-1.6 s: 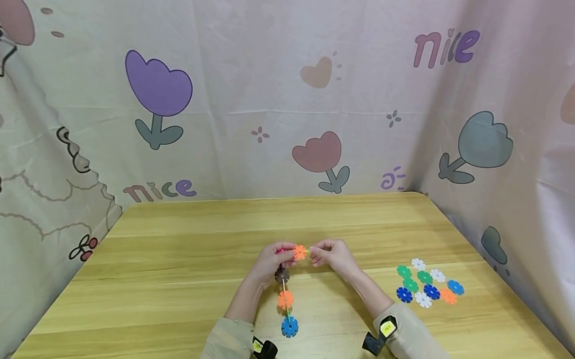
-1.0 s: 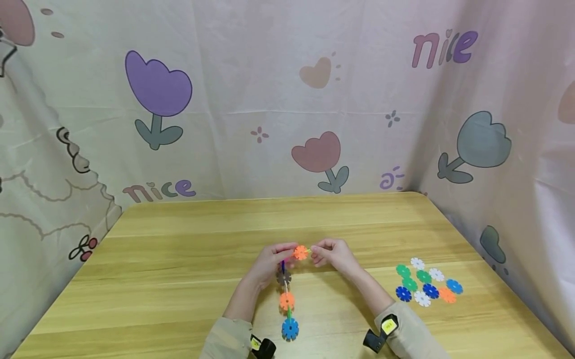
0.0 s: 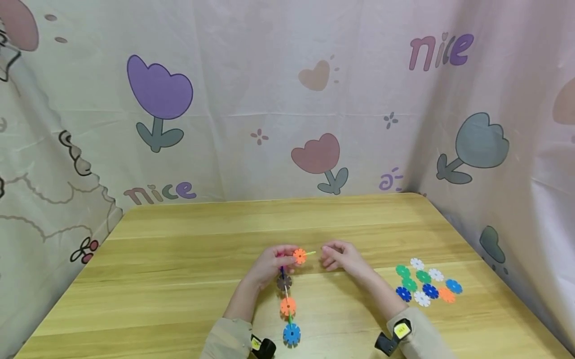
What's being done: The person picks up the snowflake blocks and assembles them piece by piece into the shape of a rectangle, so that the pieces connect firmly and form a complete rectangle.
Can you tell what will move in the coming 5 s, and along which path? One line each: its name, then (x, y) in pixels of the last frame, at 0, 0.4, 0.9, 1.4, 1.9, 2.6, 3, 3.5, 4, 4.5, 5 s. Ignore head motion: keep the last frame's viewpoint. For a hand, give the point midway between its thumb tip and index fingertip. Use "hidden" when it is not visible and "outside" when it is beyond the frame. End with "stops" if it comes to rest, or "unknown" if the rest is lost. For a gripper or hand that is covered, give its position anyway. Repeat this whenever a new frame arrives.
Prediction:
green snowflake block: (402, 271) (402, 271) (402, 271) (402, 271) (400, 269) (350, 248) (335, 244) (330, 246) (325, 248) stops
right hand: (317, 251) (361, 249) (403, 259) (398, 272) (395, 271) (343, 249) (329, 244) (325, 246) (319, 248) stops

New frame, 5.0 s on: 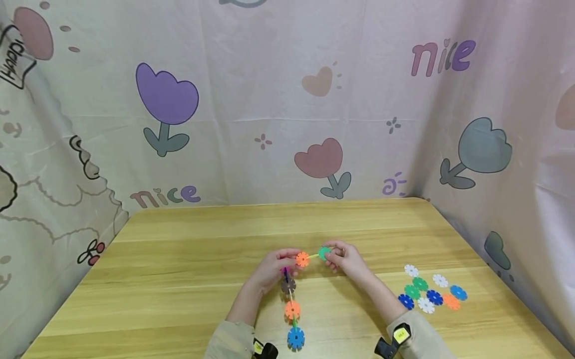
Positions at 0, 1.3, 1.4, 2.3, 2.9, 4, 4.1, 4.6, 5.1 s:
multicolored snowflake block assembly: (288, 286) (292, 287) (292, 289) (294, 306) (299, 299) (291, 303) stops
green snowflake block: (325, 253) (322, 252) (322, 253) (302, 256) (292, 251) (283, 255) stops
white snowflake block: (411, 270) (411, 270) (411, 270) (411, 270) (411, 270) (409, 269) (410, 270) (410, 270) (382, 260)
left hand: (295, 260) (296, 260) (297, 261) (296, 260) (286, 256) (276, 260) stops
right hand: (319, 253) (316, 253) (316, 253) (301, 256) (339, 256) (410, 271) (410, 271) (408, 273) (377, 260)

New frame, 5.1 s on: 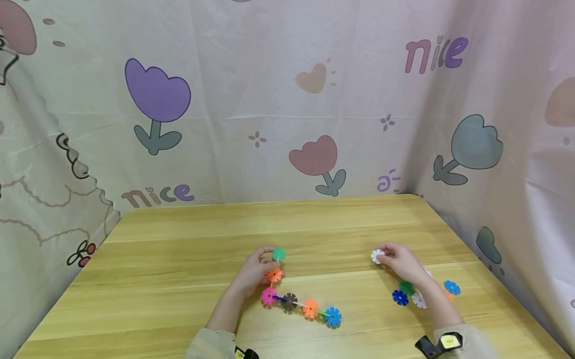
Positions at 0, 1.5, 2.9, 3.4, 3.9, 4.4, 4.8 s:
multicolored snowflake block assembly: (289, 302) (293, 303) (300, 306) stops
white snowflake block: (377, 256) (294, 256) (288, 259) stops
right hand: (372, 257) (288, 254) (283, 263) (284, 261) (309, 258) (359, 257) (399, 255)

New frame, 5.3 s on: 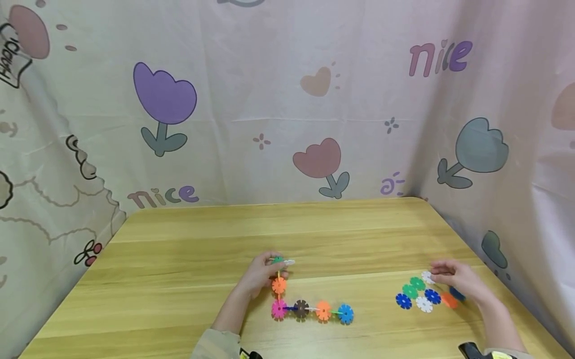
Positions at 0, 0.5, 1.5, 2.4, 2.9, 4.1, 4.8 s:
white snowflake block: (428, 277) (428, 278) (400, 258) (337, 254) (315, 260) (301, 262) (299, 263)
right hand: (428, 274) (426, 280) (394, 258) (332, 256) (307, 264) (293, 262) (291, 265)

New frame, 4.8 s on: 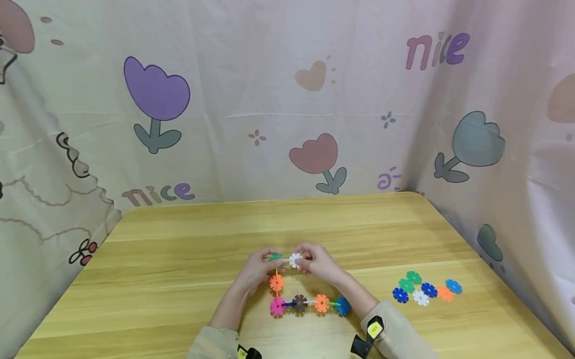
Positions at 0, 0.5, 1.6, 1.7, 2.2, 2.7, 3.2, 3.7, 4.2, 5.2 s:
green snowflake block: (413, 277) (413, 277) (413, 277) (413, 277) (413, 277) (413, 277) (415, 279) (413, 273) (384, 254) (320, 254)
right hand: (288, 262) (288, 261) (351, 256) (360, 258) (408, 258) (412, 276) (411, 282) (409, 274) (377, 253) (313, 255)

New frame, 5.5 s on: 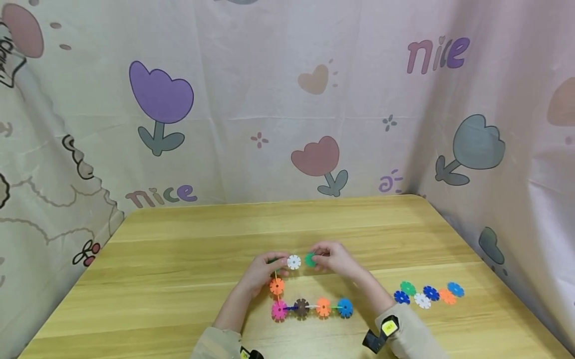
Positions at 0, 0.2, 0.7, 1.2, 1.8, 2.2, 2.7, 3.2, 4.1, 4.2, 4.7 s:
green snowflake block: (311, 260) (308, 261) (305, 260) (302, 261) (301, 260) (300, 263) (298, 260) (298, 261) (300, 262) stops
right hand: (305, 259) (302, 260) (300, 260) (298, 263) (298, 264) (298, 265) (297, 264) (296, 264) (298, 263) (298, 262) (325, 259)

